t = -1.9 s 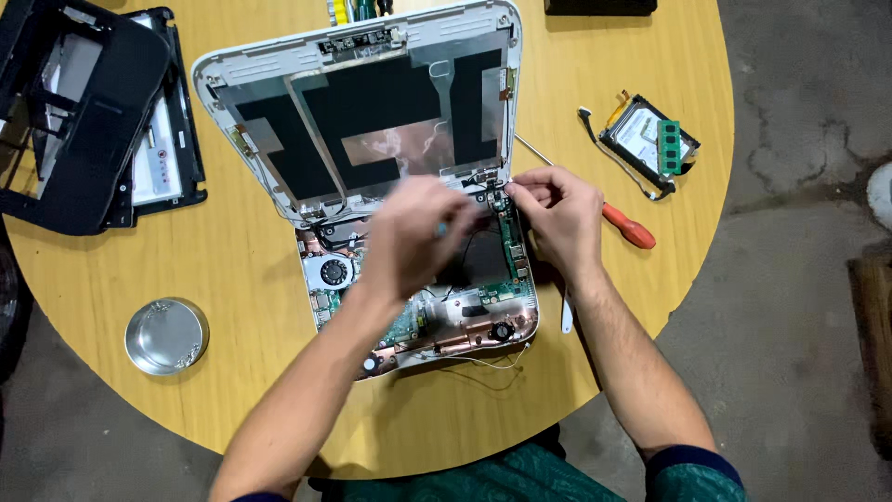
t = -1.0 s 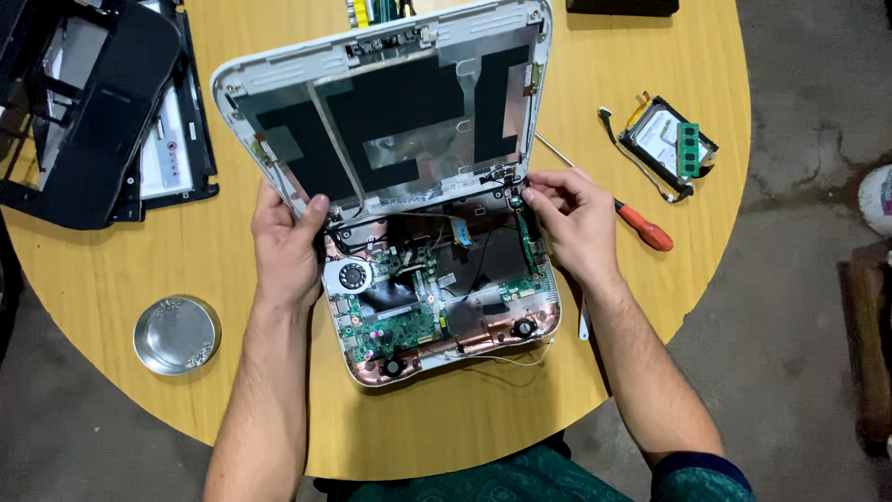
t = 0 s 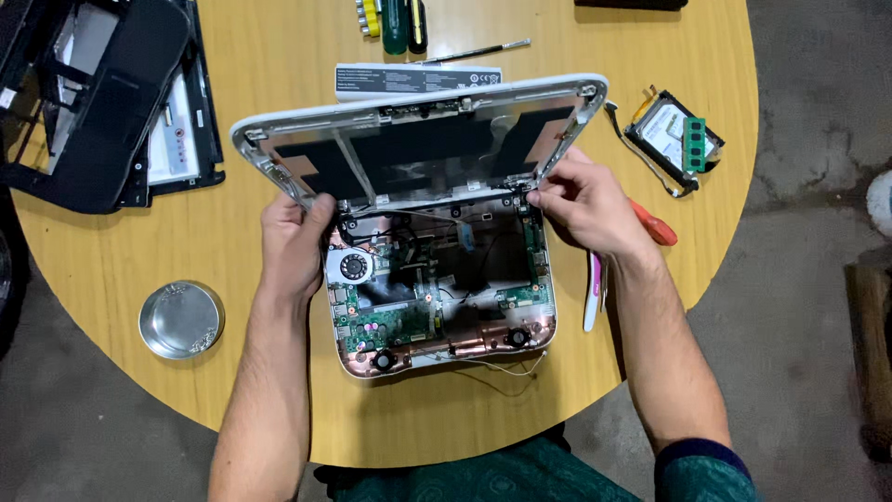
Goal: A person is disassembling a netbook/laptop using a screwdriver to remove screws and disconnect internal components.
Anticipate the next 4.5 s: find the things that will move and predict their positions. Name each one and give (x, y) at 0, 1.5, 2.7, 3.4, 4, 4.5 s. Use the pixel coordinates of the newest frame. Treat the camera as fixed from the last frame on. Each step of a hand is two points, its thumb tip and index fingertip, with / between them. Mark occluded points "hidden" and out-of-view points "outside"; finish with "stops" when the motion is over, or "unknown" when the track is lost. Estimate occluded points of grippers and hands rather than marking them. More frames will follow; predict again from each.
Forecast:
white opened netbook: (429, 223) (426, 224) (429, 208) (419, 195) (415, 192) (409, 193)
black cable bundle with white connectors: (374, 240) (374, 240) (374, 240) (374, 240) (358, 207) (330, 205)
left hand: (337, 199)/(335, 185) (323, 169)/(328, 178) (301, 173)/(314, 164) (369, 239)/(362, 199) (359, 205)/(354, 201) (356, 201)/(354, 200)
right hand: (528, 198)/(526, 187) (498, 231)/(576, 166) (576, 268)/(591, 246) (532, 278)/(540, 263) (533, 268)/(537, 256) (528, 269)/(532, 256)

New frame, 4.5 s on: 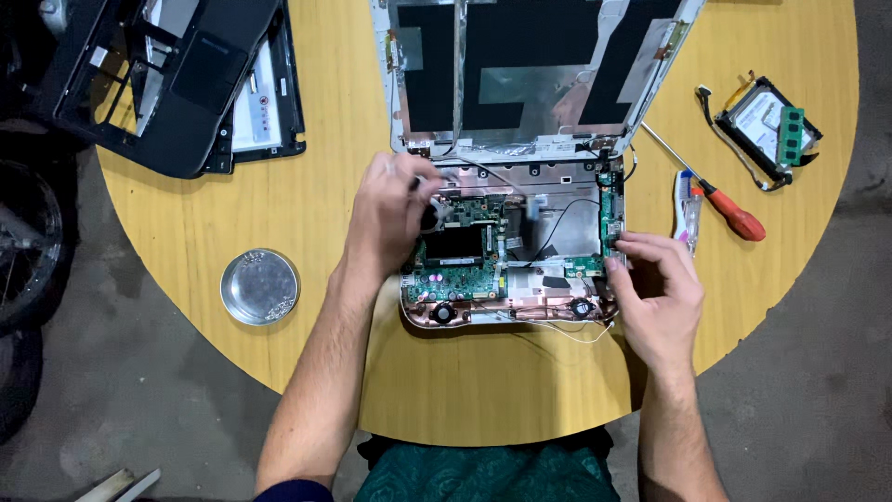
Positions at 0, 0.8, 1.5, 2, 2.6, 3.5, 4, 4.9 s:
black cable bundle with white connectors: (425, 181) (359, 173) (367, 178) (365, 188) (353, 162) (361, 147) (353, 143) (351, 147)
display cable with blue tab: (527, 199) (500, 189) (427, 197) (378, 164) (364, 136) (366, 114) stops
left hand: (442, 180)/(437, 179) (357, 149)/(376, 165) (378, 152)/(405, 146) (410, 181)/(396, 127) (389, 134)/(388, 116) (376, 116)/(395, 130) (377, 115)/(387, 130) (380, 118)/(396, 127)
right hand: (611, 259)/(618, 246) (509, 197)/(517, 194) (446, 206)/(435, 195) (394, 156)/(385, 153) (409, 158)/(389, 141) (734, 237)/(763, 215) (598, 233)/(601, 220) (470, 223)/(469, 198)

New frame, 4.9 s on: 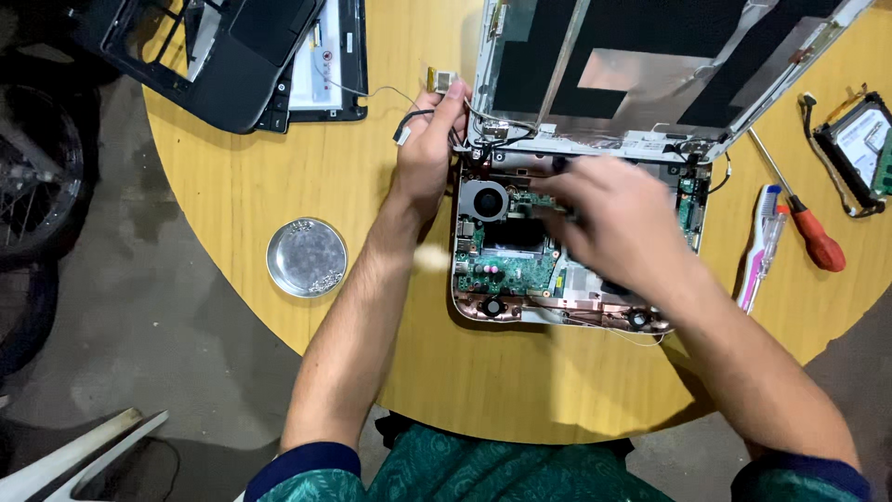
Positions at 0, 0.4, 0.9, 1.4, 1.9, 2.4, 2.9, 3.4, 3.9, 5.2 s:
red-handled screwdriver: (797, 205) (797, 205) (830, 216) (874, 250) (868, 248) (860, 244) (856, 245) (857, 247) (854, 251) (849, 247)
black cable bundle with white connectors: (421, 117) (421, 115) (417, 115) (416, 123) (425, 137) (464, 208) (489, 206) (489, 206) (495, 187) (479, 178)
display cable with blue tab: (445, 82) (444, 82) (440, 80) (488, 72) (652, 130) stops
left hand: (457, 88)/(469, 99) (457, 87)/(472, 103) (458, 85)/(458, 96) (462, 122)/(462, 118) (454, 163)/(470, 137) (468, 210)/(467, 198) (417, 158)/(399, 145) (502, 293)/(504, 276) (470, 217)/(504, 210) (482, 153)/(479, 151)
right hand: (537, 214)/(538, 186) outside/(882, 239) (840, 247)/(858, 246) (882, 287)/(884, 291) (877, 283)/(881, 289) (873, 280)/(873, 283) (871, 280)/(872, 282) stops

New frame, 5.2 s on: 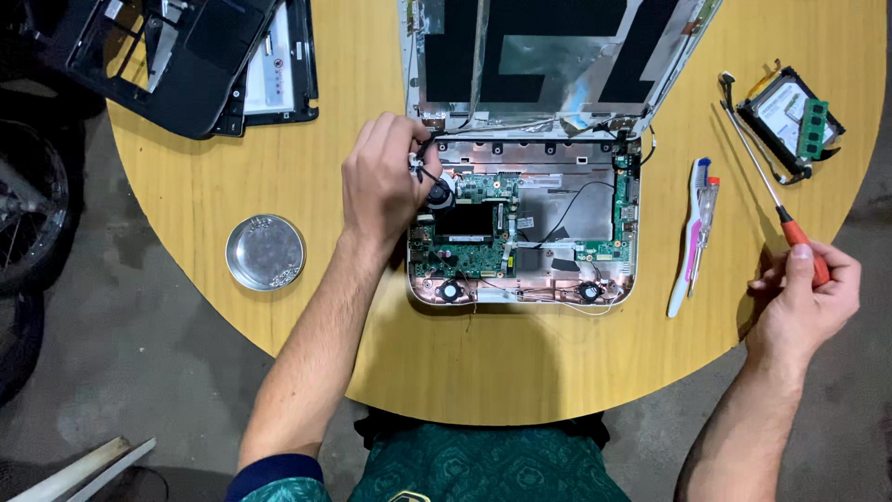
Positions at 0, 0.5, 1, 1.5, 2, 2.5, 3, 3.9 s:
red-handled screwdriver: (782, 213) (782, 216) (782, 215) (781, 214) (753, 211) (734, 203) stops
black cable bundle with white connectors: (425, 167) (425, 163) (422, 168) (405, 167) (379, 143) (385, 141) (398, 143) (366, 141)
left hand: (427, 144)/(422, 141) (425, 140)/(422, 143) (426, 143)/(419, 147) (426, 144)/(414, 117) (424, 143)/(420, 129) (424, 136)/(413, 116) (429, 140)/(410, 112) (385, 107)/(375, 102)
right hand: (803, 246)/(808, 250) (802, 247)/(807, 253) (804, 246)/(807, 251) (801, 247)/(806, 254) (757, 244)/(782, 239) (452, 257)/(465, 226) (358, 258)/(372, 249) (396, 196)/(398, 190)

